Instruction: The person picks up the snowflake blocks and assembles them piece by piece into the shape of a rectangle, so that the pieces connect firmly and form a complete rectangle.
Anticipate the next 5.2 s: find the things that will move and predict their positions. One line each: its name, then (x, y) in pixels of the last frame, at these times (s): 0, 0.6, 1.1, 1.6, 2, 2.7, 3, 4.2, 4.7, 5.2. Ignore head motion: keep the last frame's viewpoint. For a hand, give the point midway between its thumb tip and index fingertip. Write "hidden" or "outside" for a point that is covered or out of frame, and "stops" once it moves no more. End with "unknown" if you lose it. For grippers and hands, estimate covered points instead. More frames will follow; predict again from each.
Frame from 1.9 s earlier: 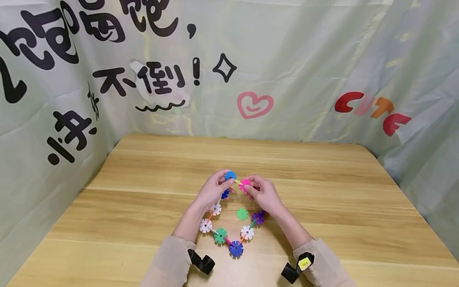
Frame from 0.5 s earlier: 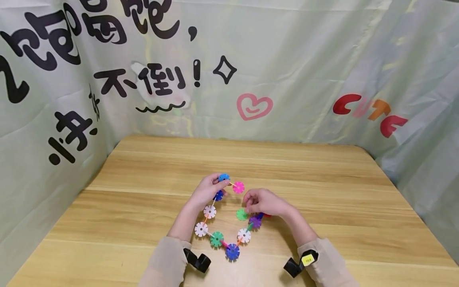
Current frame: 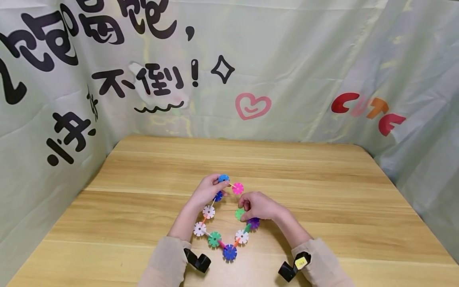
light green snowflake block: (241, 214) (246, 207) (255, 188) (252, 188) (250, 189) (251, 189) stops
right hand: (244, 216) (250, 207) (260, 188) (257, 191) (255, 189) (253, 187) (254, 187) (254, 186) stops

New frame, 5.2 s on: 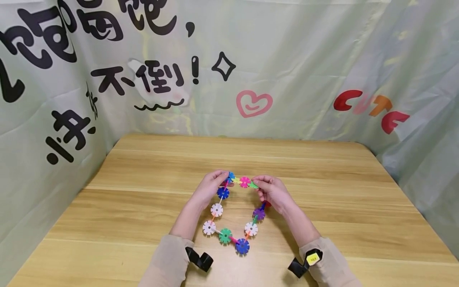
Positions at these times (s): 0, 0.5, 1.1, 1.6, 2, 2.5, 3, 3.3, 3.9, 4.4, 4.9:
light green snowflake block: (253, 185) (255, 184) (248, 183) (247, 184) (248, 183) (244, 181) (244, 180) (244, 180) (245, 179) stops
left hand: (234, 175) (236, 181) (241, 180) (247, 182) (247, 184) (243, 182) (243, 182) (243, 182) (244, 180) (246, 180) (247, 181)
right hand: (257, 182) (258, 180) (251, 180) (250, 181) (253, 179) (272, 183) (265, 194) (263, 192) (266, 181) stops

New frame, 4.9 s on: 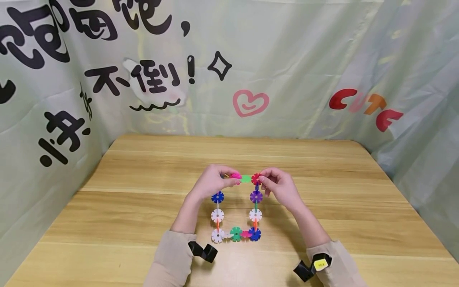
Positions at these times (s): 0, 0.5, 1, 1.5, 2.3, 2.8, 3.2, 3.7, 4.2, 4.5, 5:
multicolored snowflake block frame: (237, 206) (236, 207) (235, 208) (236, 209) (237, 207) (236, 207) (234, 206) (231, 205) (238, 197) (245, 196) (247, 197)
light green snowflake block: (246, 179) (246, 179) (246, 181) (246, 181) (244, 178) (241, 178) (240, 177) (233, 176) (229, 169) (229, 172) (225, 187)
left hand: (245, 180) (245, 180) (245, 179) (246, 180) (242, 176) (239, 176) (238, 176) (231, 174) (226, 172) (227, 178) (225, 195)
right hand: (263, 179) (261, 180) (262, 182) (260, 182) (263, 193) (262, 221) (259, 231) (260, 227) (270, 204) (278, 194) (274, 181)

